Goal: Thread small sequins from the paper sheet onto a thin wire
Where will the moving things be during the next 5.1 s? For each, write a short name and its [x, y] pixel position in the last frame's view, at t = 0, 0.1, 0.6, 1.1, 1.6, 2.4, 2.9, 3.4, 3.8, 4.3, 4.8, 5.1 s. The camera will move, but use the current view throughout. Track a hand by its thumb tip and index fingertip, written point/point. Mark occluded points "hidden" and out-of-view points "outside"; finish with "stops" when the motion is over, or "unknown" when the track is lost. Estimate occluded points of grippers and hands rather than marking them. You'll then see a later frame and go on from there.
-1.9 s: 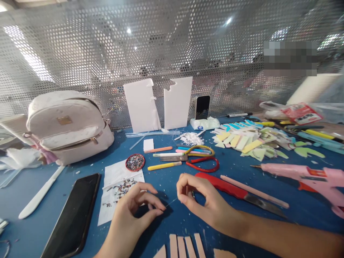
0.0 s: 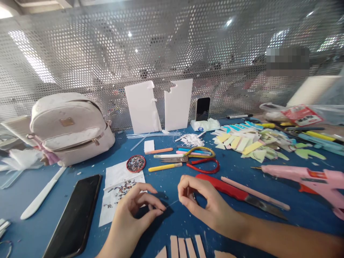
thin wire: [173, 204] [173, 203] [173, 204] [173, 204] [172, 204] [173, 205] [171, 213] [170, 217] [172, 221] [172, 218] [172, 220] [171, 207]
left hand: [160, 207]/[155, 192] [160, 207]/[155, 192] [160, 207]/[155, 192] [160, 207]/[155, 192] [158, 206]/[152, 192] [158, 206]/[152, 191] [160, 210]/[155, 195] [166, 212]/[159, 195] [166, 213]/[166, 197] [167, 216]/[161, 195] [168, 216]/[164, 194] [160, 209]/[160, 194]
right hand: [181, 195]/[185, 203] [181, 195]/[184, 202] [181, 195]/[184, 202] [181, 197]/[184, 204] [181, 196]/[184, 203] [182, 202]/[184, 205] [181, 209]/[183, 213] [174, 220]/[172, 216] [171, 230]/[172, 220] [175, 213]/[177, 217] [174, 219]/[174, 224] [179, 204]/[179, 205]

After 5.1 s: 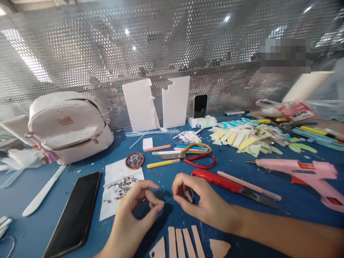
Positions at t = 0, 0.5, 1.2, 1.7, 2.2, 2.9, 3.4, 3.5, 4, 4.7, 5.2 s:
thin wire: [169, 200] [170, 194] [168, 200] [169, 195] [169, 196] [168, 201] [172, 207] [173, 207] hidden hidden hidden
left hand: [159, 202]/[158, 188] [158, 207]/[160, 194] [156, 198]/[151, 182] [158, 199]/[151, 180] [159, 199]/[152, 181] [157, 197]/[158, 195] [169, 198]/[170, 199] [170, 199]/[171, 200] [173, 207]/[171, 199] [183, 237]/[189, 240] [153, 170]/[157, 170]
right hand: [176, 197]/[177, 198] [175, 191]/[171, 194] [177, 191]/[181, 197] [179, 190]/[180, 194] [179, 192]/[180, 196] [174, 199]/[175, 202] [172, 210]/[174, 210] [173, 210]/[176, 210] [173, 223]/[177, 217] [177, 209]/[179, 212] [176, 185]/[180, 192]

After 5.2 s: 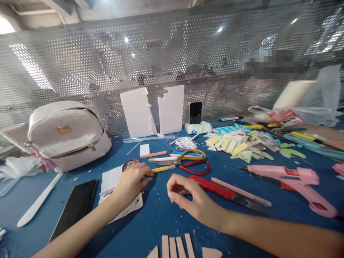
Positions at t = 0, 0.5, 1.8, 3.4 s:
left hand: [148, 176]/[153, 177] [146, 179]/[152, 183] [156, 208]/[155, 194] [160, 211]/[157, 189]
right hand: [168, 193]/[172, 199] [170, 193]/[173, 198] [177, 209]/[180, 214] [165, 213]/[163, 212]

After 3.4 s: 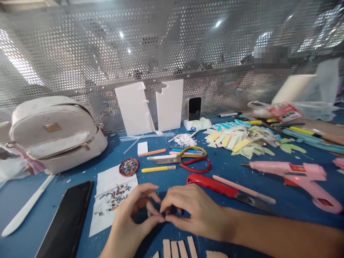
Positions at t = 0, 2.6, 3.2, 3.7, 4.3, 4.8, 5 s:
left hand: [161, 213]/[157, 189] [159, 213]/[164, 206] [156, 215]/[164, 206] [108, 183]/[111, 188] [105, 189]/[111, 194] [108, 192]/[115, 195] [110, 200]/[116, 204]
right hand: [167, 216]/[164, 214] [171, 236]/[164, 217] [167, 214]/[167, 218] [171, 205]/[171, 210] stops

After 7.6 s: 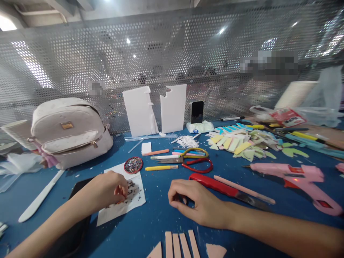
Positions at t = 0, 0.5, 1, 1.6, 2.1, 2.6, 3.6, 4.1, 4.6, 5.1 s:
left hand: [116, 196]/[125, 200] [118, 197]/[124, 199] [121, 195]/[124, 200] [123, 191]/[122, 195] [121, 195]/[126, 198] [122, 191]/[124, 196] [163, 212]/[155, 200] [161, 211]/[154, 204] stops
right hand: [173, 201]/[173, 206] [173, 202]/[174, 207] [173, 201]/[174, 206] [173, 202]/[174, 207] [173, 202]/[174, 207] [173, 201]/[174, 207] [178, 203]/[179, 204] [180, 209]/[181, 210] stops

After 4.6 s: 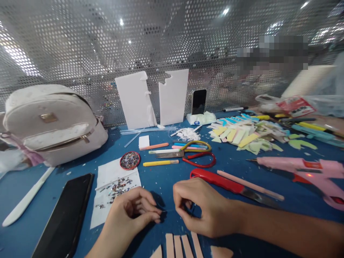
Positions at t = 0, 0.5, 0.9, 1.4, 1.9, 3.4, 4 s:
left hand: [162, 212]/[154, 206] [162, 214]/[155, 207] [162, 213]/[152, 209] [161, 214]/[154, 211] [161, 214]/[158, 215] [161, 217]/[157, 214] [158, 209]/[154, 189]
right hand: [182, 209]/[184, 213] [181, 209]/[184, 211] [181, 210]/[183, 212] [180, 211]/[181, 214] [177, 211]/[177, 215] [170, 204]/[166, 204] [173, 205]/[177, 207]

